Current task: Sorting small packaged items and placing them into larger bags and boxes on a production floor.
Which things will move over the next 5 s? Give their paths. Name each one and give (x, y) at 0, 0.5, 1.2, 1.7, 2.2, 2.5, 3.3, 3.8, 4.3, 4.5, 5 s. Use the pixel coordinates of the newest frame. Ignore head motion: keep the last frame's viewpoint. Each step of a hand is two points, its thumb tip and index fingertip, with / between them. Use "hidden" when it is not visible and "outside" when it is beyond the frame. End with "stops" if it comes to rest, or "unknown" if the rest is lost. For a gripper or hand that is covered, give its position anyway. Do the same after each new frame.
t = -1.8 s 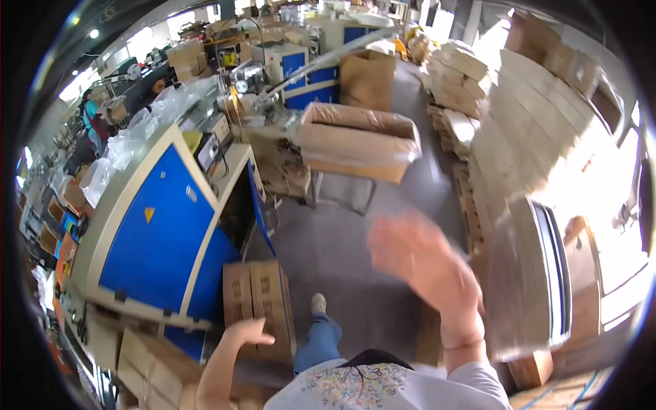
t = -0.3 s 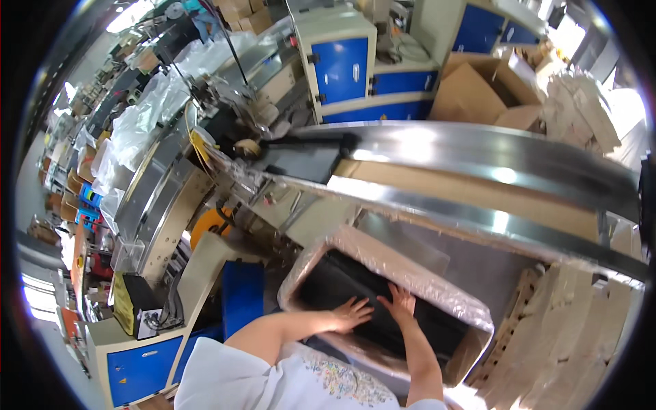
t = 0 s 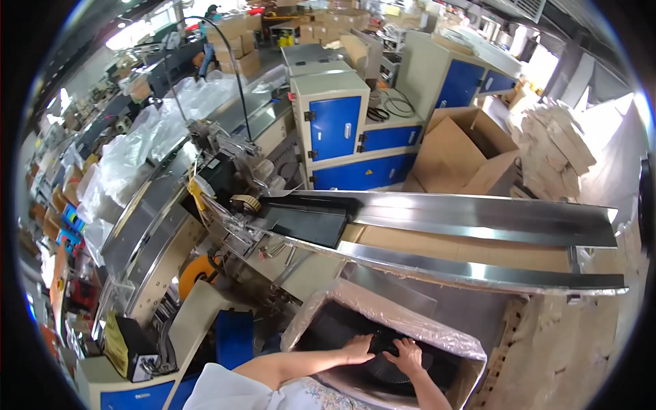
stack of black plastic spoons: (383, 359) (390, 242) (372, 235) (378, 227) (378, 227) (378, 227) (378, 227) hidden hidden hidden hidden
stack of black plastic spoons: hidden hidden hidden hidden (344, 339) (344, 339) (380, 352) (446, 233) (454, 240) (466, 245) (447, 236)
left hand: (373, 359)/(376, 345) (377, 231)/(391, 230) (354, 282)/(360, 234) (348, 323)/(357, 310) (326, 353)/(336, 333) (323, 354)/(335, 335) (364, 347)/(370, 344) (426, 220)/(435, 214) (419, 226)/(434, 218) (396, 212)/(415, 209) (411, 270)/(413, 229)
right hand: (385, 353)/(396, 341) (381, 214)/(430, 191) (372, 210)/(429, 189) (429, 313)/(435, 306) (351, 324)/(374, 315) (338, 326)/(355, 310) (368, 339)/(383, 321) (454, 210)/(496, 196) (431, 216)/(500, 191) (435, 221)/(502, 189) (452, 205)/(491, 197)

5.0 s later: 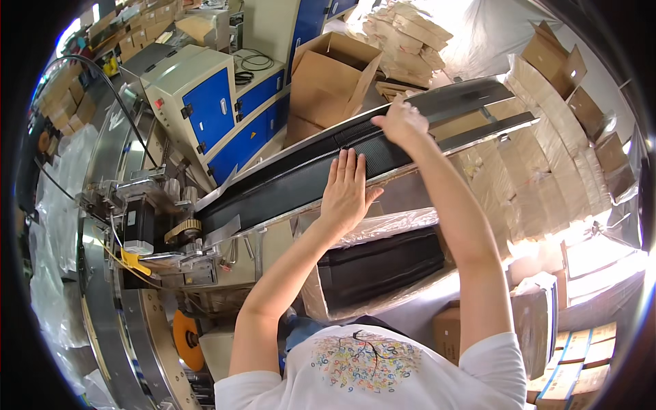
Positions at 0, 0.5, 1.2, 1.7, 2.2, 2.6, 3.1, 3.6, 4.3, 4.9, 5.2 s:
stack of black plastic spoons: hidden hidden hidden (328, 277) (328, 277) (328, 277) (323, 281) (322, 281) (376, 276) (417, 218) (446, 129)
left hand: (380, 185)/(359, 154) (384, 185)/(362, 154) (293, 291)/(286, 281) (306, 305)/(303, 298) (318, 297)/(315, 289) (318, 294)/(315, 286) (317, 295)/(314, 287) (316, 300)/(311, 291) (376, 277)/(375, 276) (403, 218)/(404, 214) (430, 121)/(430, 111)
right hand: (374, 121)/(400, 102) (400, 129)/(405, 123) (345, 255)/(350, 248) (307, 277)/(309, 262) (304, 282)/(304, 268) (303, 277)/(302, 260) (307, 276)/(307, 263) (305, 278)/(306, 264) (366, 268)/(373, 245) (413, 214)/(412, 192) (428, 115)/(423, 99)

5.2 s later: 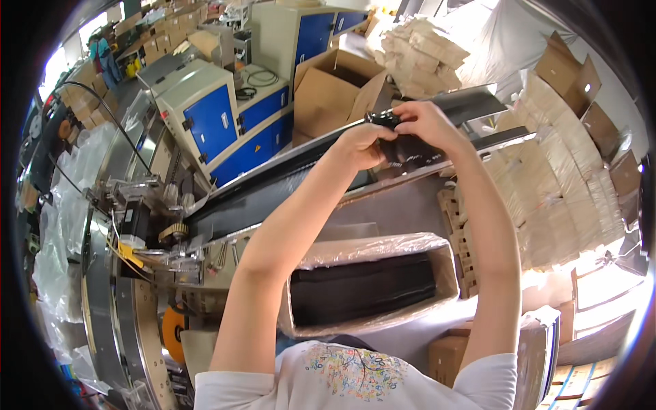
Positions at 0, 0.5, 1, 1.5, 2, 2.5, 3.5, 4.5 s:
plastic-lined cardboard box: (367, 285) (367, 285) (367, 285) (367, 285) (359, 293) (376, 257) (358, 283) (358, 283)
stack of black plastic spoons: (402, 146) (386, 146) (367, 155) (370, 155) (370, 155) hidden hidden hidden
left hand: (395, 138)/(399, 127) (382, 144)/(391, 127) (345, 147)/(346, 135) (331, 244)/(335, 229) (301, 272)/(305, 273) (367, 309)/(361, 304) (406, 304)/(403, 284) (392, 308)/(400, 283)
right hand: (397, 131)/(393, 114) (372, 133)/(391, 114) (371, 143)/(386, 117) (449, 184)/(452, 175) (373, 230)/(373, 230) (364, 300)/(353, 285) (393, 267)/(412, 252) (398, 270)/(411, 258)

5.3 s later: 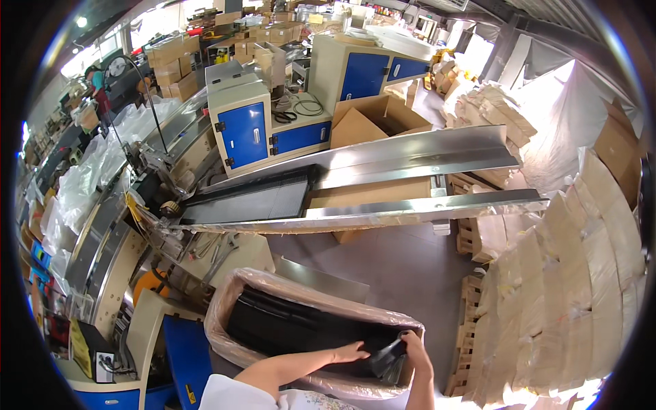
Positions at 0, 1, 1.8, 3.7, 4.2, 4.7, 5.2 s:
stack of black plastic spoons: (387, 359) (312, 297) (383, 203) (360, 191) stops
bunch of black plastic spoons: hidden hidden hidden (361, 350) (300, 374) (278, 364) (278, 358)
left hand: (364, 357)/(365, 343) (299, 284)/(320, 286) (308, 193)/(328, 182) (330, 351)/(333, 344) (292, 363)/(304, 367) (271, 353)/(280, 357) (277, 345)/(286, 348)
right hand: (403, 336)/(400, 336) (344, 287)/(351, 267) (346, 186)/(409, 146) (368, 332)/(363, 335) (294, 343)/(299, 346) (270, 332)/(274, 334) (285, 327)/(291, 320)

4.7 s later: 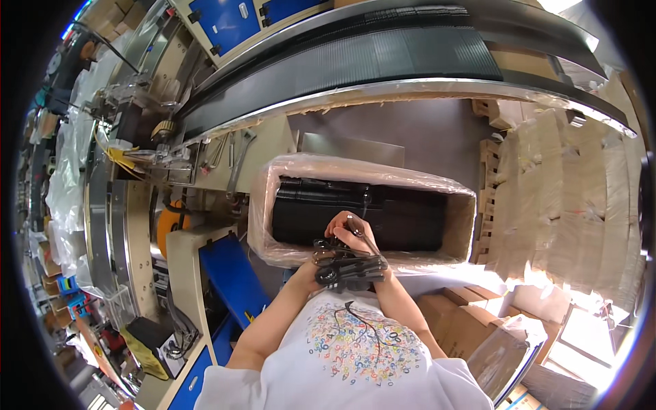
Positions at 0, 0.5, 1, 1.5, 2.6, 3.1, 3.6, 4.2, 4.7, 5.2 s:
bunch of black plastic spoons: (348, 264) (345, 257) (347, 244) (342, 240) (340, 223) (338, 225) (345, 233) (412, 337) (387, 387) outside
small handful of black plastic spoons: hidden hidden hidden hidden hidden (358, 227) (408, 297) (340, 383) outside outside
left hand: (332, 253)/(343, 254) (336, 241)/(346, 242) (339, 231)/(355, 234) (338, 227)/(355, 227) (338, 217)/(350, 215) (333, 215)/(348, 222) (347, 223)/(360, 224) (418, 337)/(420, 337) (395, 389)/(390, 388) outside
right hand: (336, 232)/(340, 233) (348, 220)/(354, 211) (374, 213)/(376, 207) (378, 224)/(371, 222) (339, 249)/(333, 221) (362, 240)/(369, 212) (422, 294)/(415, 286) (343, 390)/(344, 384) outside outside

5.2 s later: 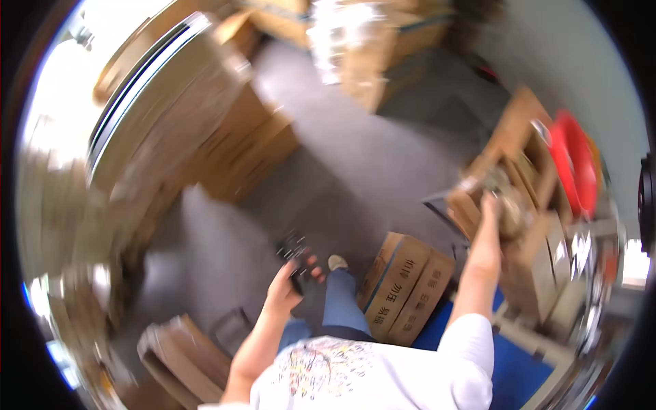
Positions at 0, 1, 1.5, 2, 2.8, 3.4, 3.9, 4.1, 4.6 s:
bunch of black plastic spoons: (295, 261) (162, 400) outside outside hidden hidden hidden hidden hidden
left hand: (302, 254)/(318, 247) (159, 402)/(157, 397) outside outside (241, 393)/(239, 393) (220, 383)/(217, 386) (220, 384)/(219, 385) (221, 390)/(219, 390) (224, 402)/(225, 398)
right hand: (504, 201)/(511, 206) (156, 394)/(150, 391) outside outside (207, 372)/(203, 367) (214, 369)/(210, 360) (212, 352)/(210, 348) (211, 351)/(212, 347) (232, 363)/(233, 362)

